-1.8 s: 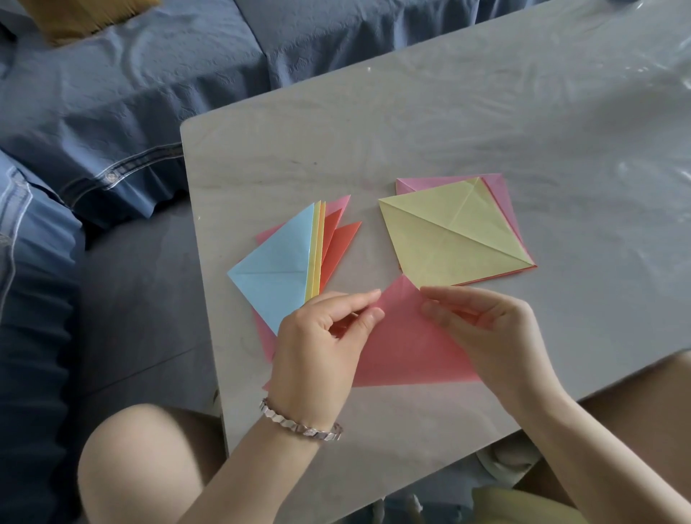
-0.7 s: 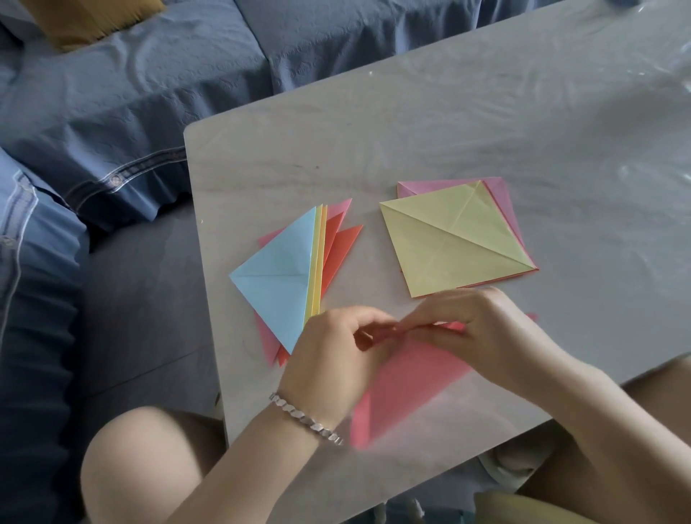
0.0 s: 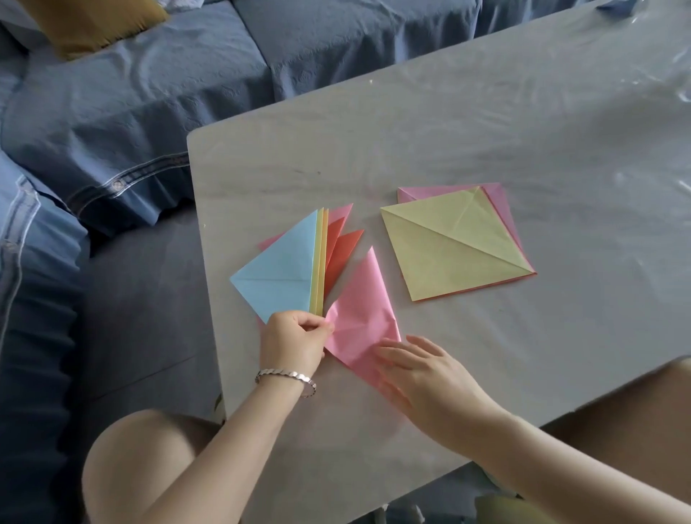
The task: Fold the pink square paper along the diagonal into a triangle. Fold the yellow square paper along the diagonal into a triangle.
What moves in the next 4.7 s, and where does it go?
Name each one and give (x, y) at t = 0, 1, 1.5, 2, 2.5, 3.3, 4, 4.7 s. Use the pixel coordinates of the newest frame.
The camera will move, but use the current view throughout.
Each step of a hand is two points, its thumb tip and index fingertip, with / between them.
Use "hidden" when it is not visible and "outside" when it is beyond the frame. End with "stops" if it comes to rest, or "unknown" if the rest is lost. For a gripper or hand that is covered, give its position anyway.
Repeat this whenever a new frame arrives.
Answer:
pink square paper: (365, 324) (363, 332) (365, 333) (364, 324) (298, 287) (290, 275) stops
yellow square paper: (452, 241) (452, 241) (452, 241) (452, 241) (452, 237) (444, 277) (402, 304) (420, 334)
pink square paper: hidden hidden hidden hidden hidden (473, 226) (445, 251) (445, 251)
left hand: (330, 324)/(336, 328) (331, 323)/(330, 324) (330, 324)/(330, 324) (320, 306)/(322, 310) (278, 269)/(264, 242) (372, 292)/(344, 286) (344, 303)/(355, 284) (385, 306)/(388, 294)
right hand: (379, 378)/(371, 385) (362, 275)/(363, 250) (393, 383)/(385, 301) (406, 329)/(405, 284) (425, 285)/(419, 263) (442, 332)/(447, 322) (445, 320)/(436, 314) (421, 292)/(433, 288)

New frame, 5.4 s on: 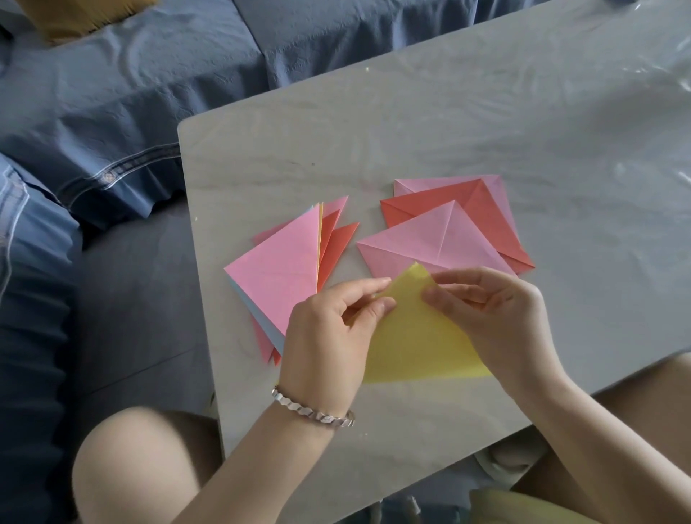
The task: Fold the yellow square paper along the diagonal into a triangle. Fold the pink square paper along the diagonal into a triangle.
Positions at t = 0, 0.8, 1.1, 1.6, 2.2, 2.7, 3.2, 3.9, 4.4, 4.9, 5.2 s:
yellow square paper: (418, 337) (421, 347) (422, 350) (426, 359) (435, 385) (360, 326) (363, 335) (364, 335) (316, 294) (287, 258) (276, 273)
pink square paper: (437, 240) (437, 240) (437, 240) (437, 240) (437, 240) (437, 240) (437, 240) (437, 240) (435, 272) (441, 269) (445, 266)
left hand: (391, 296)/(392, 276) (396, 300)/(402, 270) (396, 298)/(407, 273) (388, 305)/(403, 281) (397, 336)/(407, 336) (319, 326)/(325, 328) (322, 326)/(326, 328) (319, 328)/(322, 328) (260, 266)/(267, 265) (328, 284)/(324, 256) (344, 276)/(323, 233)
right hand: (416, 289)/(427, 282) (424, 294)/(426, 280) (429, 293)/(430, 285) (425, 297)/(431, 291) (395, 336)/(393, 331) (379, 359)/(382, 358) (363, 268)/(364, 238) (401, 411)/(403, 331) (466, 284)/(475, 247) (475, 289)/(500, 240) (494, 285)/(485, 260)

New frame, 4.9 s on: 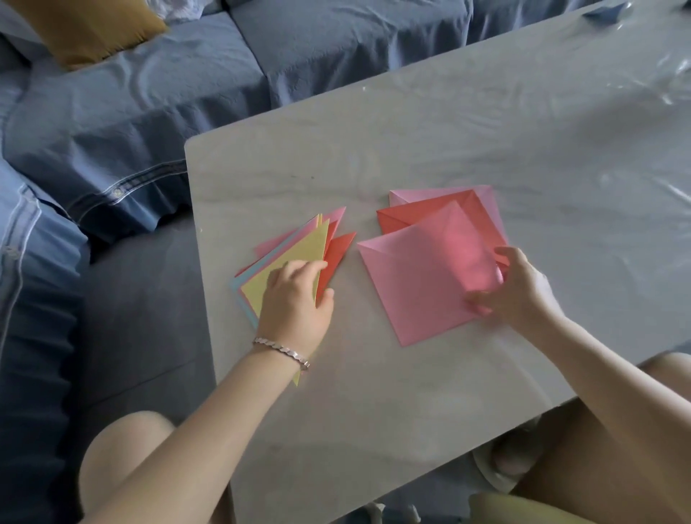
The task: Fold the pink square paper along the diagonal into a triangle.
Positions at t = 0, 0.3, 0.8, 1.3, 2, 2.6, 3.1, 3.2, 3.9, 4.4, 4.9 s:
yellow square paper: (286, 263) (276, 276) (283, 276) stops
pink square paper: (432, 272) (433, 269) (377, 317) (366, 313) (398, 322) (406, 329) (404, 331) (404, 332) (406, 340) (405, 344) (414, 368)
left hand: (326, 289)/(322, 263) (341, 281)/(321, 241) (332, 291)/(328, 288) (320, 296)/(317, 295) (360, 298)/(366, 304) (376, 297)/(384, 289) (387, 305)/(387, 285) (383, 300)/(387, 284) (384, 301)/(389, 284) (379, 305)/(387, 297) (401, 324)/(413, 326)
right hand: (468, 293)/(491, 246) (485, 288)/(475, 265) (445, 302)/(451, 253) (405, 362)/(387, 349) (410, 296)/(420, 294) (412, 294)/(416, 283) (412, 293)/(414, 281) (414, 292)/(416, 279) (417, 297)/(412, 283) (414, 301)/(411, 294) (404, 317)/(390, 315)

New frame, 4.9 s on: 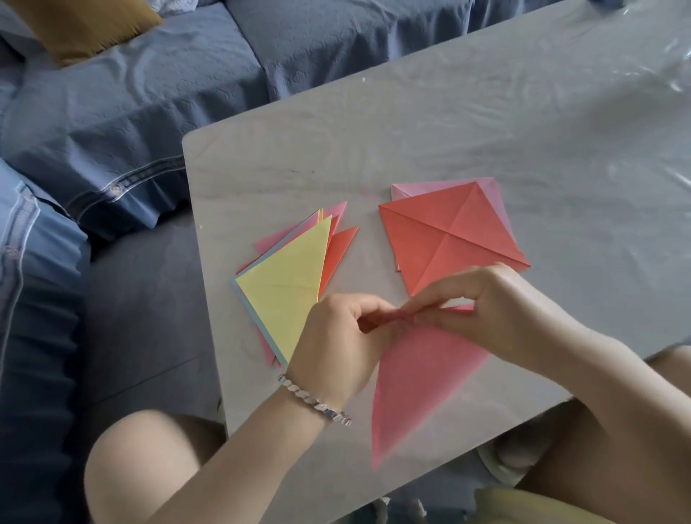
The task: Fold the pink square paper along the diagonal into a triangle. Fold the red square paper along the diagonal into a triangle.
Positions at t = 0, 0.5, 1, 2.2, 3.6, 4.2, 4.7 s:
pink square paper: (421, 367) (368, 320) (365, 320) (359, 321) (291, 278) stops
red square paper: (448, 232) (448, 232) (448, 232) (448, 232) (399, 302) (398, 302) (400, 309)
left hand: (405, 321)/(418, 323) (326, 303)/(328, 307) (325, 305)/(328, 309) (323, 300)/(325, 303) (358, 283)/(348, 273) (337, 313)/(347, 302) (365, 294)/(357, 270)
right hand: (409, 314)/(395, 312) (394, 364)/(388, 372) (387, 280)/(382, 255) (394, 413)/(373, 318) (428, 342)/(406, 331) (430, 289)/(428, 295) (430, 288)/(433, 294)

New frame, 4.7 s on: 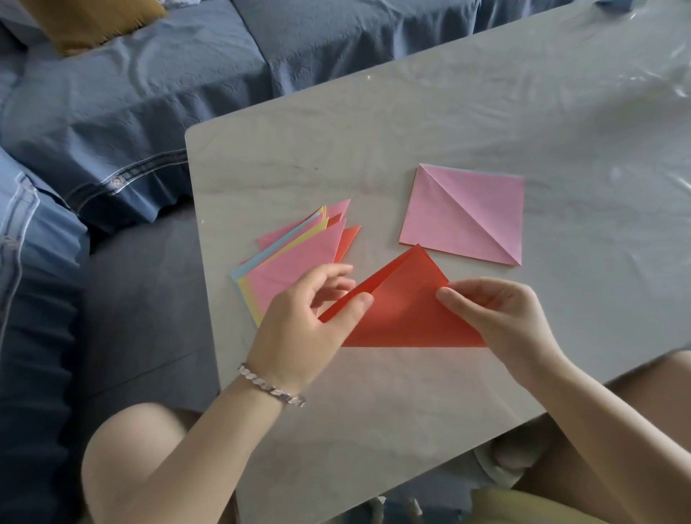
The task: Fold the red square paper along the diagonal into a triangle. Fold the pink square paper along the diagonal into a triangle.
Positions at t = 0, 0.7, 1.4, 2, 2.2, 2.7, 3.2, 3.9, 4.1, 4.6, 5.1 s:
red square paper: (405, 308) (409, 339) (410, 341) (413, 346) (418, 349) (425, 383) (369, 319) (366, 326) stops
left hand: (368, 293)/(360, 268) (381, 306)/(385, 277) (385, 310)/(393, 285) (389, 308)/(401, 282) (391, 309)/(404, 286) (406, 337)/(413, 338) (338, 298)/(336, 307) (329, 306)/(327, 314) (329, 305)/(327, 313) (328, 306)/(327, 315) (328, 307)/(327, 319)
right hand: (433, 288)/(437, 294) (426, 301)/(426, 293) (425, 307)/(426, 295) (429, 300)/(426, 290) (428, 302)/(426, 297) (417, 316)/(403, 313) (392, 388)/(378, 369) (393, 283)/(405, 247) (384, 306)/(406, 252) (364, 424)/(392, 330) (438, 264)/(456, 224)

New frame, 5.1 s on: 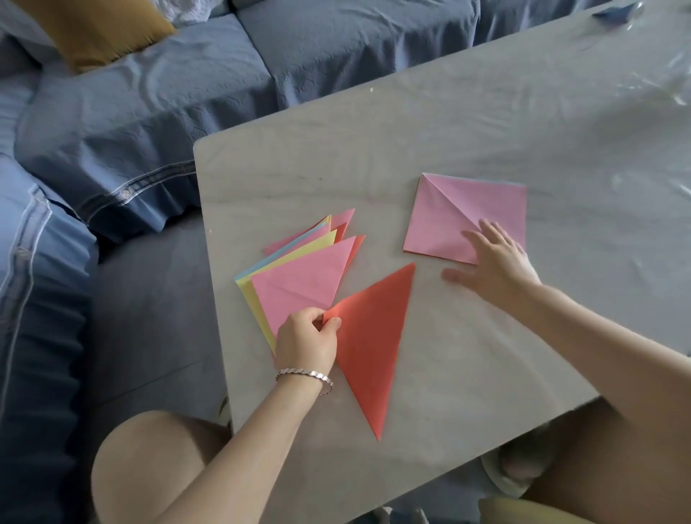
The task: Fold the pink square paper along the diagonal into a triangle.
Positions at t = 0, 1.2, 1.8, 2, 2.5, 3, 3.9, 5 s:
red square paper: (373, 335) (297, 271) stops
pink square paper: (464, 216) (403, 309) (416, 314) (409, 305) (402, 314) (416, 300) (432, 348) (429, 364)
left hand: (334, 314)/(333, 325) (376, 299)/(359, 286) (378, 307)/(369, 281) (372, 307)/(372, 289) (358, 294)/(350, 300) (382, 290)/(389, 283) (411, 305)/(416, 292) (408, 318)/(419, 299)
right hand: (442, 271)/(460, 231) (417, 359)/(408, 351) (457, 353)/(447, 345) (463, 322)/(438, 298) (444, 362)/(429, 352) (449, 301)/(441, 295) (432, 298)/(438, 289) (429, 314)/(433, 305)

